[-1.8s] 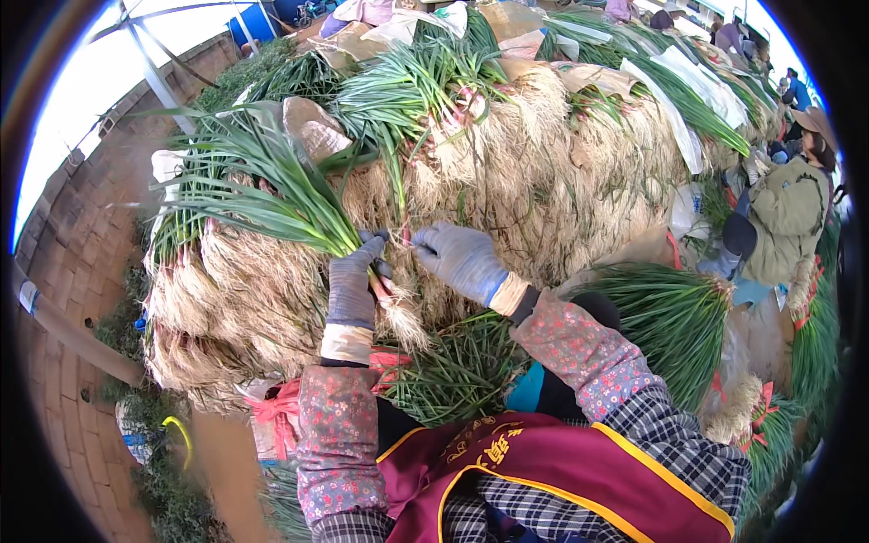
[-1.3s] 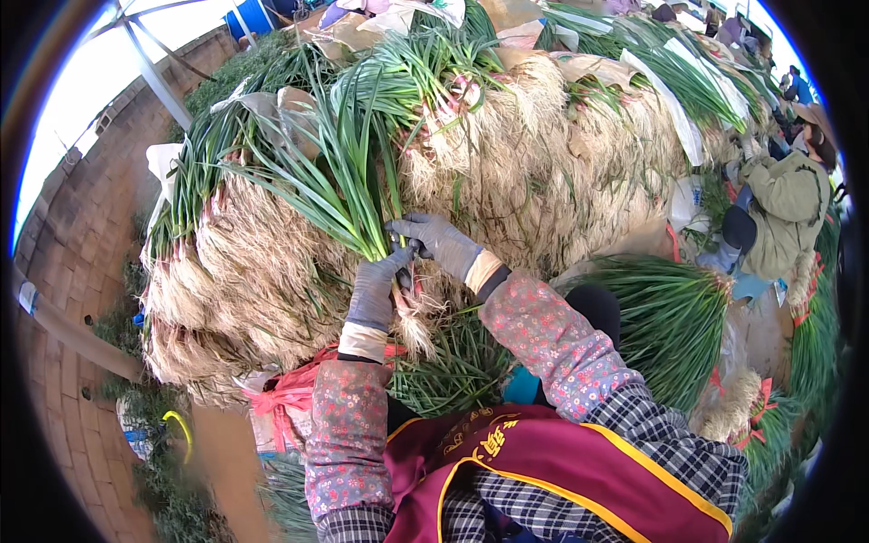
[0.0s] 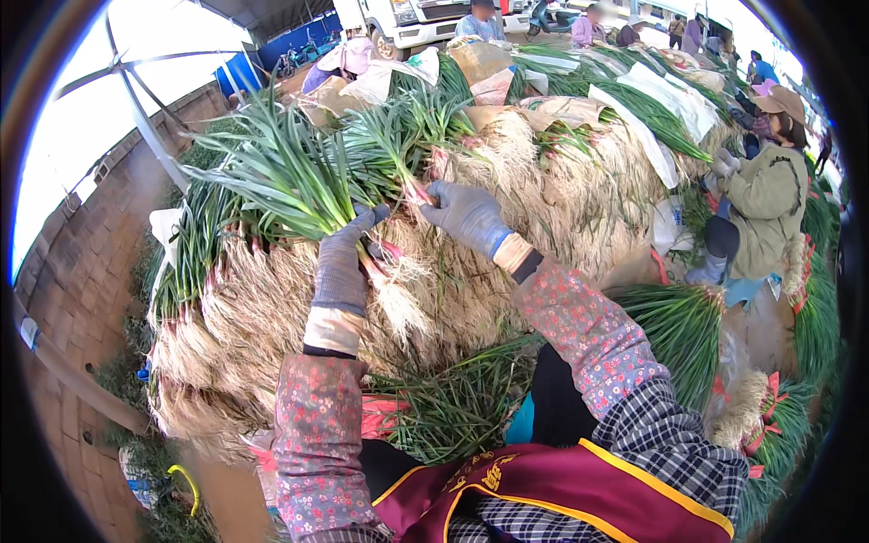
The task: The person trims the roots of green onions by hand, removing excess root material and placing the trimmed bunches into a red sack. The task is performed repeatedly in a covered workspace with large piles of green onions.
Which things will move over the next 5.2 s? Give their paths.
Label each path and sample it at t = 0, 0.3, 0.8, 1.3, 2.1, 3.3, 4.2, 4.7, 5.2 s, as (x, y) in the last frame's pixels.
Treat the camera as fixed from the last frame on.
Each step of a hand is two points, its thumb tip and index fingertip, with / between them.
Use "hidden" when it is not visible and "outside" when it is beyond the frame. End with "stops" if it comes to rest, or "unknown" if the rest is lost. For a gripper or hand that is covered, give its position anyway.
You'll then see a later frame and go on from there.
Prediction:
bunch of green onions: (323, 206) (365, 215) (357, 224) (344, 256) (352, 300) (346, 309) (350, 266) (361, 303) (356, 309)
left hand: (368, 213)/(371, 208) (390, 222)/(389, 228) (388, 238)/(387, 240) (371, 271)/(381, 276) (379, 333)/(391, 320) (392, 328)/(399, 323) (392, 277)/(393, 276) (404, 331)/(406, 328) (392, 335)/(394, 319)
right hand: (423, 210)/(435, 202) (415, 250)/(426, 238) (416, 266)/(423, 252) (394, 246)/(391, 262) (393, 267)/(364, 268) (441, 353)/(446, 348) (444, 264)/(442, 260) (407, 313)/(411, 302) (446, 333)/(447, 326)

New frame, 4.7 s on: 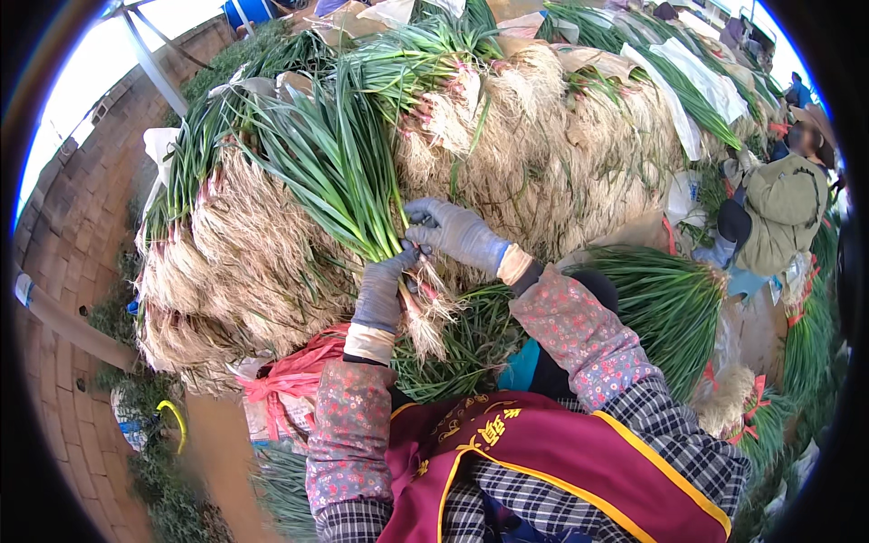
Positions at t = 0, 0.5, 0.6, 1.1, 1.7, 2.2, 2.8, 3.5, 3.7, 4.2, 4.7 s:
bunch of green onions: (364, 217) (360, 220) (340, 222) (330, 210) (326, 215) (347, 229) (338, 235) (302, 210) (271, 198) (314, 215) (327, 221)
left hand: (409, 251)/(410, 248) (397, 251)/(400, 234) (386, 247)/(386, 233) (384, 229)/(388, 231) (379, 239)/(374, 241) (392, 253)/(403, 250) (369, 263)/(379, 254) (340, 216)/(356, 198) (315, 203)/(324, 183) (372, 226)/(379, 227) (372, 239)/(381, 241)
right hand: (414, 231)/(419, 220) (452, 258)/(453, 251) (434, 192)/(435, 184) (423, 203)/(430, 194) (420, 173)/(415, 183) (417, 261)/(426, 253) (375, 285)/(396, 286) (451, 136)/(442, 124) (423, 163)/(419, 149) (418, 244)/(406, 217) (420, 192)/(412, 205)

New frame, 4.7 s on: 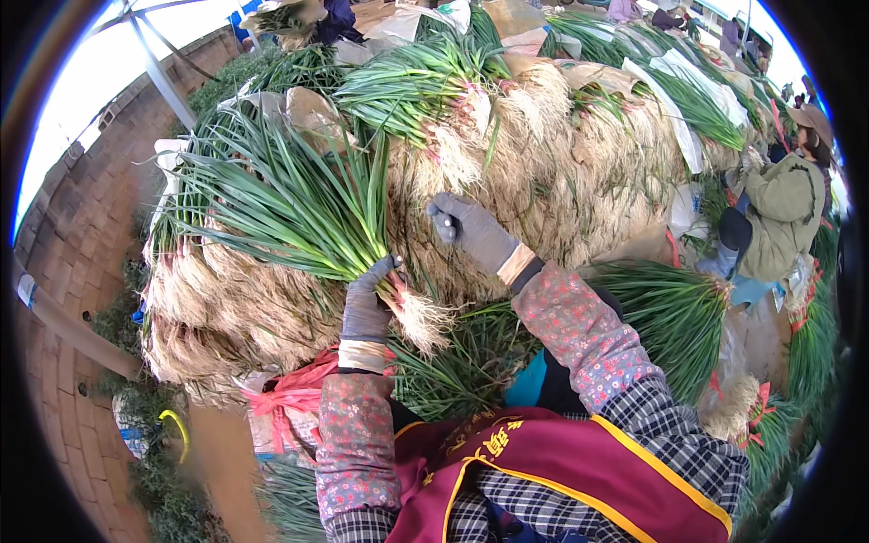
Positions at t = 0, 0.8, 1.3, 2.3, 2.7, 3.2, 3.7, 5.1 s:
bunch of green onions: (339, 238) (339, 244) (302, 247) (333, 228) (336, 229) (329, 239) (328, 254) (355, 268)
left hand: (384, 257)/(393, 259) (389, 257)/(392, 256) (357, 251)/(361, 259) (386, 222)/(388, 210) (390, 233)/(397, 231) (373, 245)/(381, 255) (375, 262)/(378, 275) (405, 288)/(414, 291)
right hand: (432, 211)/(424, 224) (427, 149)/(440, 136) (420, 161)/(425, 163) (474, 177)/(476, 165) (414, 240)/(411, 228) (387, 217)/(395, 208) (424, 239)/(430, 245) (405, 260)/(405, 262)

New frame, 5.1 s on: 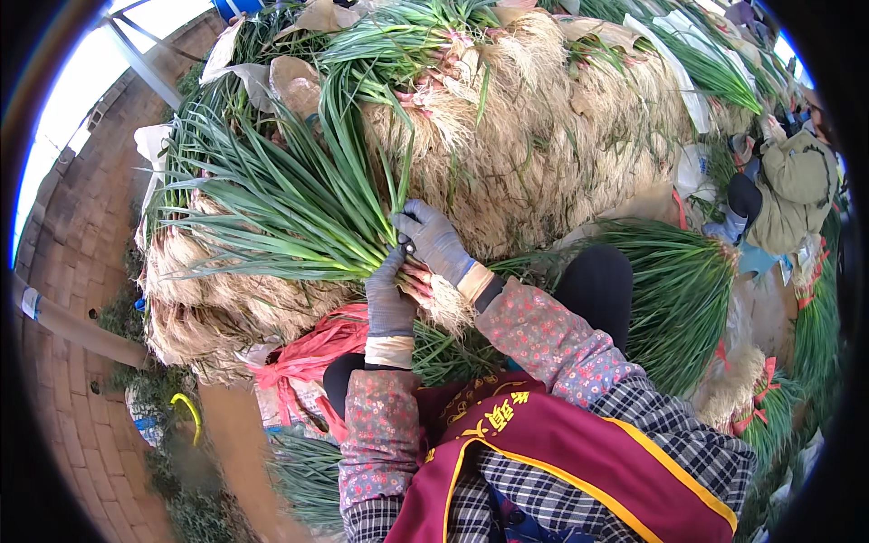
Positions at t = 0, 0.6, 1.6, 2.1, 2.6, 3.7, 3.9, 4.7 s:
bunch of green onions: (339, 233) (346, 239) (141, 221) (191, 290) (174, 409) (307, 514) (368, 479) (367, 474)
left hand: (393, 250)/(403, 253) (402, 263)/(412, 254) (131, 139)/(174, 90) (142, 286)/(156, 301) (157, 436)/(156, 417) (324, 511)/(325, 501) (382, 465)/(385, 459) (397, 480)/(400, 485)
right hand: (391, 221)/(392, 223) (470, 284)/(472, 279) (339, 152)/(337, 122) (354, 284)/(346, 259) (415, 304)/(425, 304) (482, 337)/(485, 329) (496, 334)/(496, 326) (479, 327)/(479, 315)

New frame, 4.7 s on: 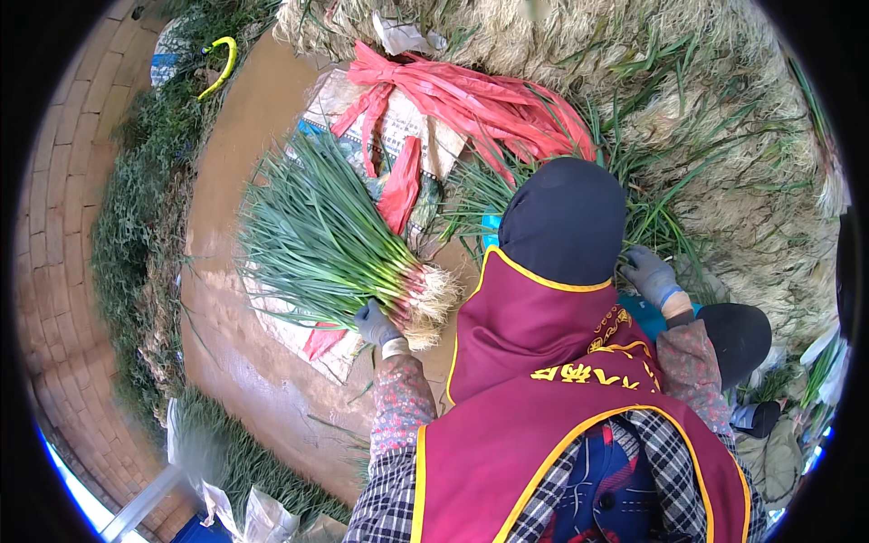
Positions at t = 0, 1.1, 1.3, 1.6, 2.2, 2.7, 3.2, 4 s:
bunch of green onions: hidden hidden (806, 109) (773, 134) (742, 123) (772, 140) hidden (810, 158)

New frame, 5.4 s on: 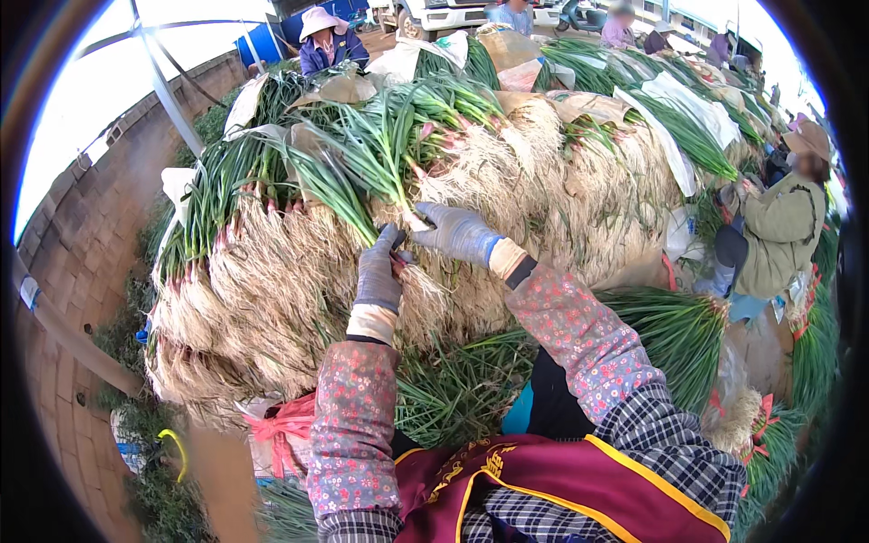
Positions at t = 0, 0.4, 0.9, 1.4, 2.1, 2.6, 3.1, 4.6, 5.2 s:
bunch of green onions: (356, 217) (357, 223) (343, 242) (355, 282) (358, 286) (363, 289) (360, 297) (379, 287) (367, 290)
left hand: (392, 225)/(396, 231) (385, 248)/(388, 256) (358, 265)/(363, 271) (368, 312)/(379, 305) (381, 318)/(373, 311) (388, 322)/(383, 316) (380, 332)/(370, 321) (407, 315)/(412, 321) (397, 329)/(402, 333)
right hand: (415, 234)/(419, 209) (410, 222)/(413, 218) (375, 244)/(377, 244) (374, 273)/(370, 293) (386, 301)/(399, 294) (396, 265)/(407, 265) (403, 303)/(401, 299) (399, 311)/(423, 319) (393, 302)/(395, 300)

